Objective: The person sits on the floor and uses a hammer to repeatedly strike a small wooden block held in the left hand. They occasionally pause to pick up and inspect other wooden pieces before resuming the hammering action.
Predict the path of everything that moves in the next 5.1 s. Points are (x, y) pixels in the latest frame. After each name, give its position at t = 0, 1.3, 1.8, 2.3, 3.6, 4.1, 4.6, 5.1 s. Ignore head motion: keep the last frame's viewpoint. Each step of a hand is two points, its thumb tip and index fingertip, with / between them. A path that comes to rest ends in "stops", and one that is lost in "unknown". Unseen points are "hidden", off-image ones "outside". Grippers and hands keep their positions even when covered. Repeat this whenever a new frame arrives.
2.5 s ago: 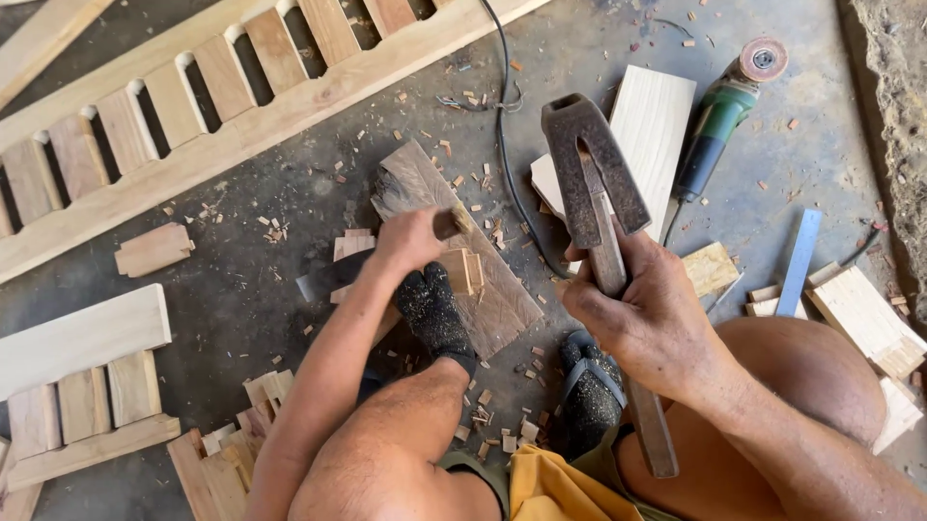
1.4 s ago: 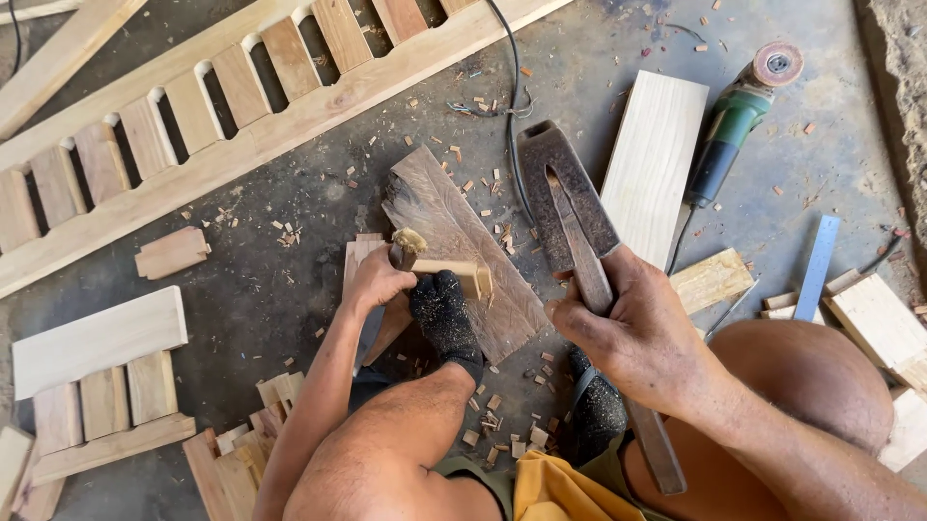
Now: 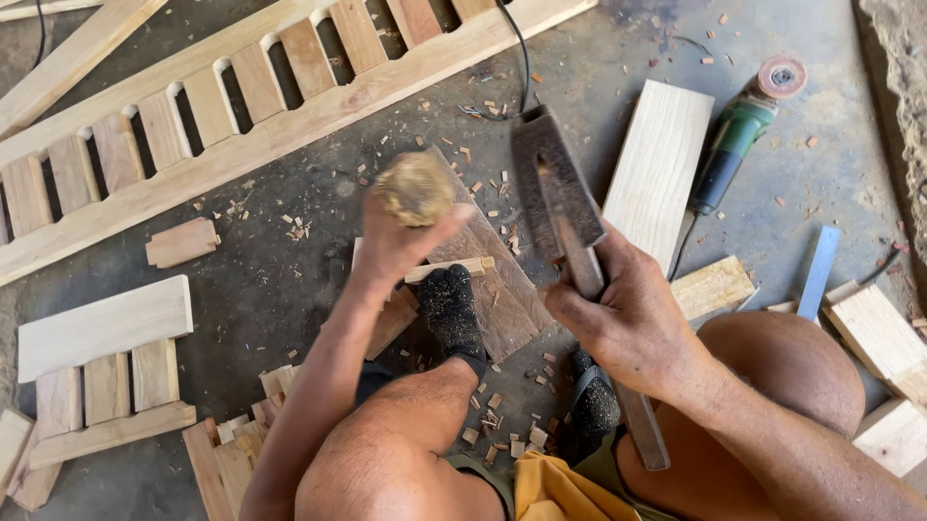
steel claw hammer: (582, 260) (553, 250) (549, 248) (649, 274) (627, 256) (625, 259) (618, 253) (618, 255)
wooden-handled chisel: (413, 203) (464, 233) (412, 177) (419, 253) (442, 204) (451, 226) stops
small yellowish notched wooden block: (449, 268) (449, 268) (449, 268) (465, 278) (392, 239) stops
left hand: (462, 211)/(446, 196) (524, 254)/(518, 222) (463, 166)/(455, 174) (456, 266)/(468, 253) (481, 198)/(467, 192) (489, 226)/(477, 219) stops
right hand: (551, 296)/(559, 271) (564, 277)/(580, 256) (558, 287)/(570, 254) (600, 301)/(612, 281) (585, 297)/(592, 285) (578, 296)/(584, 289) stops

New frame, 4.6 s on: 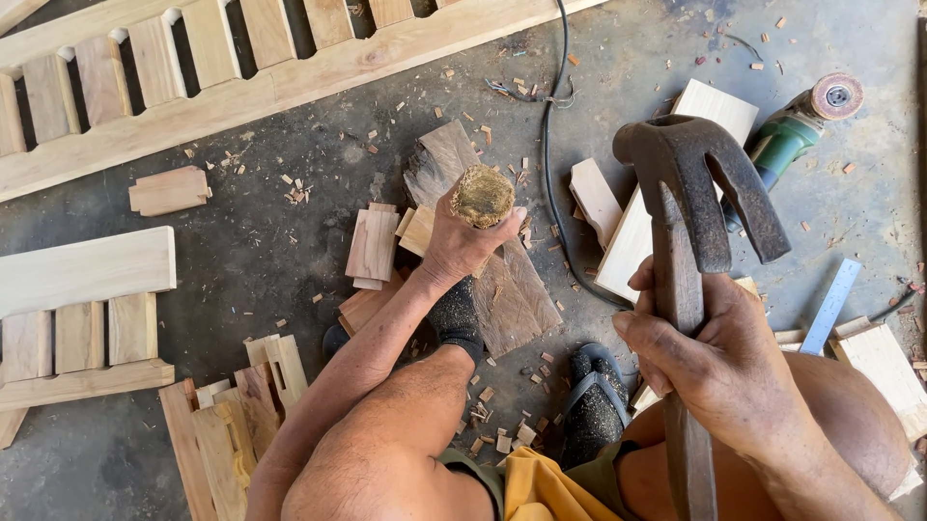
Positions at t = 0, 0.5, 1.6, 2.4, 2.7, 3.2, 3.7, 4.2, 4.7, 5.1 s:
steel claw hammer: (678, 282) (678, 285) (600, 265) (573, 243) (667, 260) (647, 272) (643, 264) (637, 264) (633, 261) (632, 257)
wooden-handled chisel: (481, 210) (481, 208) (487, 217) (448, 161) (469, 172) (470, 188) (486, 216) (492, 215) (500, 215) (527, 223)
left hand: (522, 216)/(511, 203) (524, 212)/(510, 206) (528, 229)/(517, 204) (443, 141)/(435, 146) (488, 181)/(473, 159) (514, 205)/(486, 173) (532, 235)/(512, 209) (536, 232)/(518, 204) (532, 229)/(524, 203) (551, 250)/(545, 210)
right hand: (622, 318)/(627, 301) (622, 319)/(625, 309) (597, 303)/(624, 255) (579, 282)/(589, 263) (616, 290)/(626, 264) (599, 306)/(605, 280) (596, 294)/(604, 273) (591, 292)/(601, 269) stops

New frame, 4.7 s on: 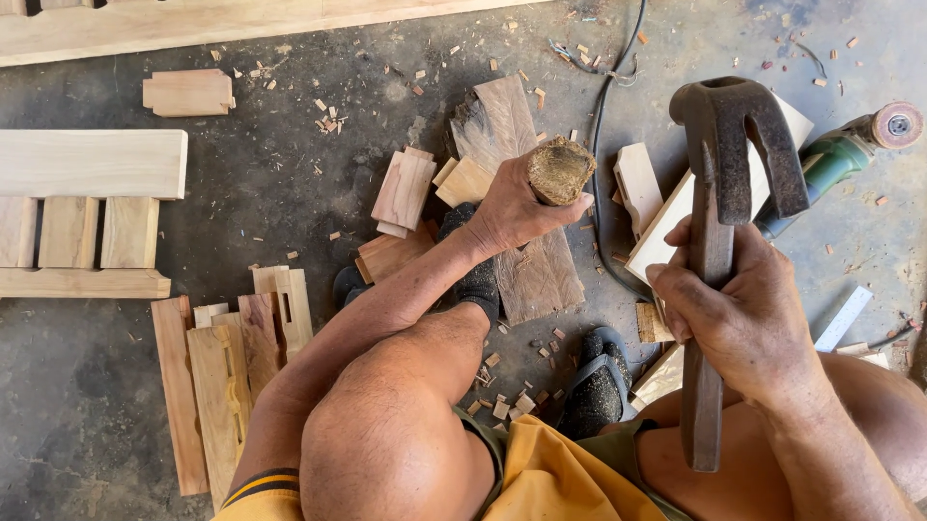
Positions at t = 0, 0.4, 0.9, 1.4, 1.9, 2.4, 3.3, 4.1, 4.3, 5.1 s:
steel claw hammer: (711, 246) (709, 243) (705, 245) (716, 250) (713, 253) (613, 261) (733, 259) (774, 272) (775, 277) (823, 267)
wooden-handled chisel: (556, 181) (582, 195) (548, 172) (592, 193) (587, 192) (553, 149) (487, 63) (460, 174) (418, 162) (462, 190)
small yellowish notched wooden block: (466, 184) (466, 184) (466, 184) (466, 184) (466, 184) (466, 184) (466, 184) (498, 182) (505, 190) (563, 186)
left hand: (588, 201)/(583, 173) (602, 226)/(604, 184) (585, 188)/(580, 159) (606, 224)/(611, 179) (604, 226)/(605, 175) (583, 239)/(592, 195) (523, 79)/(509, 47) (464, 202)/(469, 165) (463, 179)/(504, 145) (517, 209)/(512, 151)
right hand: (658, 270)/(672, 245) (657, 269)/(673, 246) (654, 269)/(667, 246) (663, 274)/(682, 251) (665, 277)/(686, 264) (654, 286)/(667, 273) (676, 280)/(689, 261) (716, 295)/(716, 275) (719, 298)/(720, 276) (756, 288)/(764, 270)

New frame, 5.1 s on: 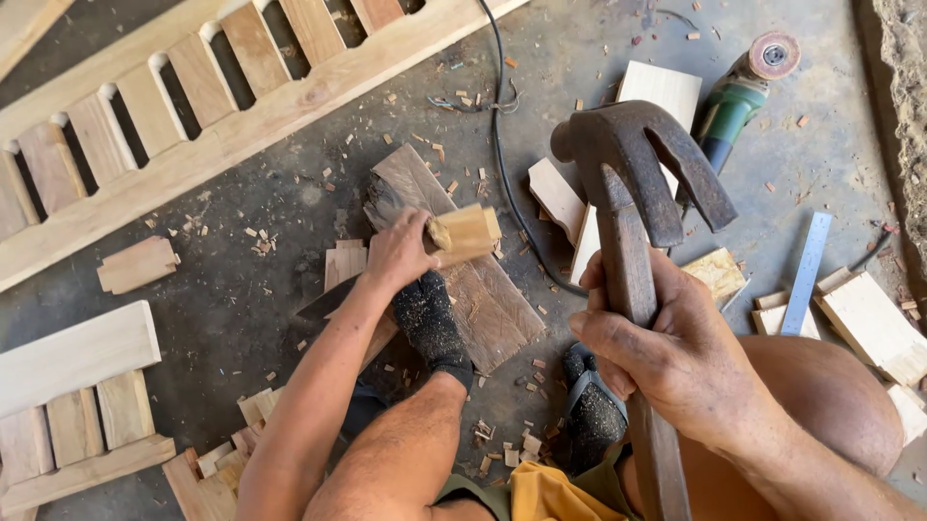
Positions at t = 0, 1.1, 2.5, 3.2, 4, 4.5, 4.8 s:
steel claw hammer: (629, 282) (604, 305) (587, 282) (667, 225) (646, 295) (621, 319) (623, 317)
wooden-handled chisel: (384, 265) (365, 247) (460, 195) (459, 233) (359, 275) (361, 280) (368, 279)
small yellowish notched wooden block: (463, 233) (433, 279) (433, 279) (433, 279) (433, 279) (448, 250) (436, 279)
left hand: (441, 262)/(417, 212) (400, 258)/(383, 227) (504, 208)/(487, 183) (493, 242)/(486, 238) (421, 255)/(420, 229) (426, 275)/(427, 222) (418, 286)/(423, 254)
right hand: (576, 323)/(586, 299) (553, 337)/(558, 306) (539, 318)/(553, 291) (572, 265)/(647, 141) (601, 317)/(633, 203) (585, 354)/(580, 294) (587, 355)/(585, 309)

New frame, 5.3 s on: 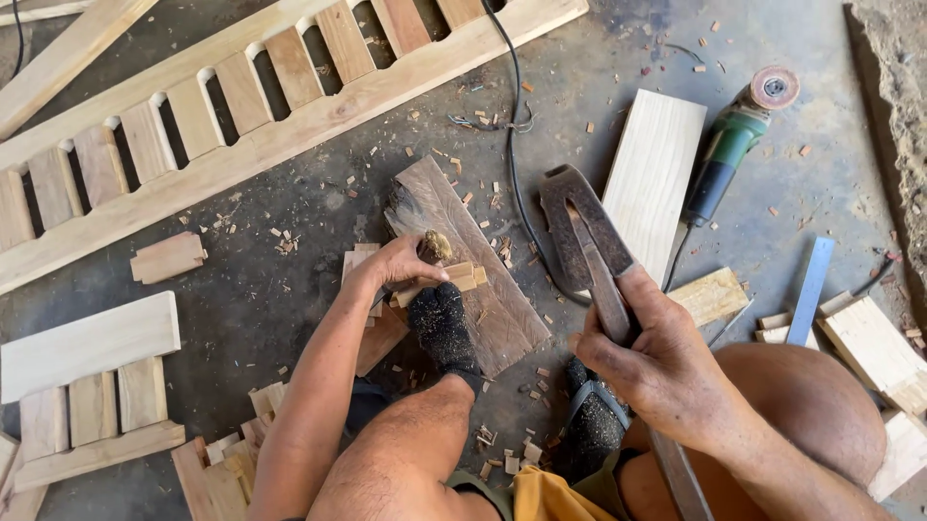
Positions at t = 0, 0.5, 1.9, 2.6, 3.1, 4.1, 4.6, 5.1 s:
steel claw hammer: (610, 307) (595, 309) (592, 286) (589, 282) (588, 281) (566, 273) (526, 270) (536, 269)
wooden-handled chisel: (420, 255) (407, 273) (479, 197) (475, 199) (474, 195) (491, 227) (461, 222) (467, 234)
small yellowish notched wooden block: (452, 279) (433, 282) (383, 286) stops
left hand: (444, 280)/(431, 243) (467, 289)/(466, 266) (522, 208)/(508, 190) (520, 210)/(507, 193) (518, 208)/(507, 191) (528, 243)/(513, 213) (526, 249)/(506, 212) (525, 261)/(507, 215)
right hand: (576, 339)/(575, 286) (560, 339)/(562, 288) (552, 311)/(571, 197) (552, 307)/(569, 195) (550, 307)/(569, 196) (556, 309)/(579, 199) (561, 303)/(535, 225) (564, 313)/(540, 235)

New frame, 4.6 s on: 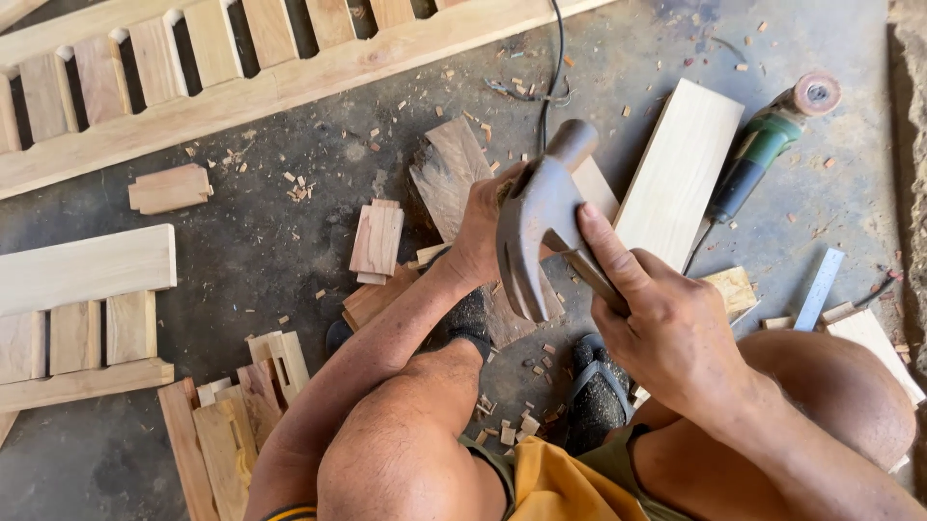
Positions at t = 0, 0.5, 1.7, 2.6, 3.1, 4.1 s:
steel claw hammer: (579, 253) (597, 252) (676, 248) (670, 262) (650, 265) (640, 266)
wooden-handled chisel: (507, 195) (510, 209) (436, 212) (467, 137) (489, 159) (493, 186)
left hand: (572, 231)/(557, 190) (569, 243)/(557, 194) (511, 205)/(505, 186) (511, 146)/(483, 116) (491, 135)/(489, 112) (530, 184)/(520, 187)
right hand: (610, 291)/(600, 206) (615, 301)/(612, 217) (646, 279)/(695, 160) (629, 292)/(644, 221) (612, 295)/(629, 223) (605, 295)/(639, 177)

